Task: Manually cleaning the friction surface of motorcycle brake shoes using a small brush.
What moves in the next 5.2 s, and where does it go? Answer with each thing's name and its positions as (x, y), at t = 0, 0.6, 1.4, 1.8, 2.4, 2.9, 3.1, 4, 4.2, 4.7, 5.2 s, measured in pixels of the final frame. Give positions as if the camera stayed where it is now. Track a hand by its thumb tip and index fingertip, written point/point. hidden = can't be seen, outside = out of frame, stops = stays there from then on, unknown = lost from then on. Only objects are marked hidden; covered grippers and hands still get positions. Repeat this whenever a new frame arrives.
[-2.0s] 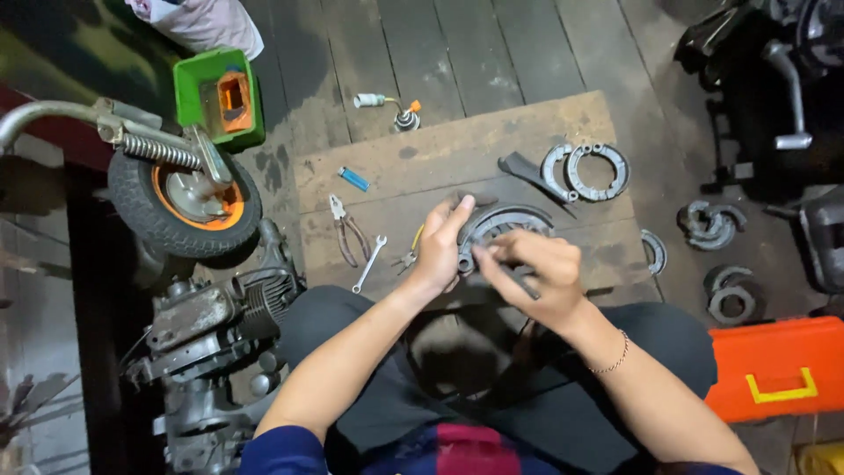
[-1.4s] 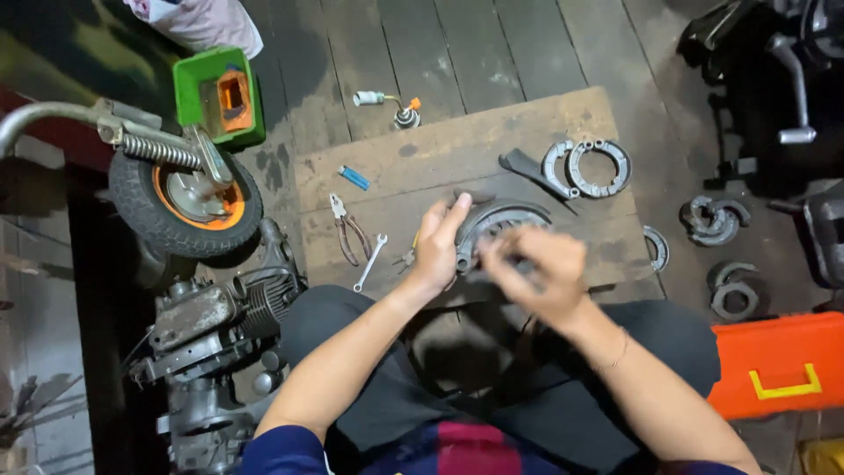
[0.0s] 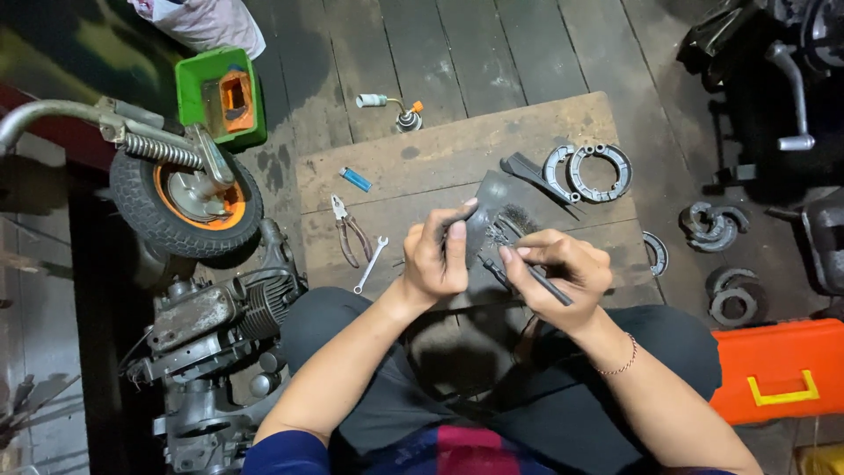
curved gray brake shoe: (483, 211) (478, 202) (472, 173) (487, 191) (499, 209) (501, 224) (502, 225) (478, 237) (479, 240) (480, 239) (461, 220)
small dark-handled wire brush: (533, 270) (549, 248) (558, 237) (567, 242) (578, 222) (570, 230) (567, 233) (555, 274) (557, 248) (553, 250) (542, 267)
left hand: (459, 220)/(477, 210) (456, 215)/(471, 203) (473, 193)/(473, 171) (434, 193)/(488, 190) (435, 197)/(497, 202) (481, 215)/(478, 250) (497, 218)/(490, 252) (477, 208)/(452, 250) (485, 216)/(455, 258) (484, 210)/(457, 260) (455, 193)/(442, 246)
right hand: (506, 245)/(525, 261) (529, 217)/(542, 236) (535, 204)/(551, 219) (543, 205)/(564, 221) (555, 193)/(581, 198) (547, 208)/(571, 209) (541, 210)/(565, 212) (517, 251)/(547, 278) (529, 226)/(548, 245) (518, 241)/(537, 249) (522, 273)/(535, 274)

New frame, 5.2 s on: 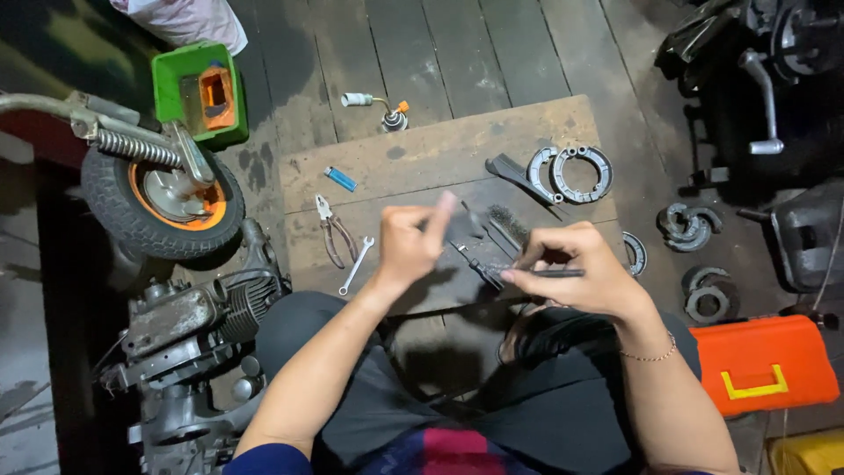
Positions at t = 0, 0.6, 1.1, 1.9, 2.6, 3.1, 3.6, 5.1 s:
curved gray brake shoe: (454, 224) (453, 223) (455, 228) (463, 232) (467, 234) (466, 230) (453, 228) (431, 208)
small dark-handled wire brush: (534, 272) (532, 232) (540, 227) (539, 229) (540, 226) (538, 222) (523, 232) (494, 286)
left hand: (448, 197)/(434, 251) (441, 197)/(433, 241) (445, 204)/(443, 237) (459, 206)/(434, 249) (466, 212)/(438, 252) (460, 207)/(439, 249) (446, 200)/(432, 242) (415, 183)/(400, 233)
right hand: (514, 277)/(527, 279) (516, 240)/(520, 213) (530, 231)/(535, 206) (526, 225)/(524, 227) (527, 217)/(523, 216) (521, 215)/(522, 212) (513, 230)/(514, 224) (479, 288)/(481, 292)

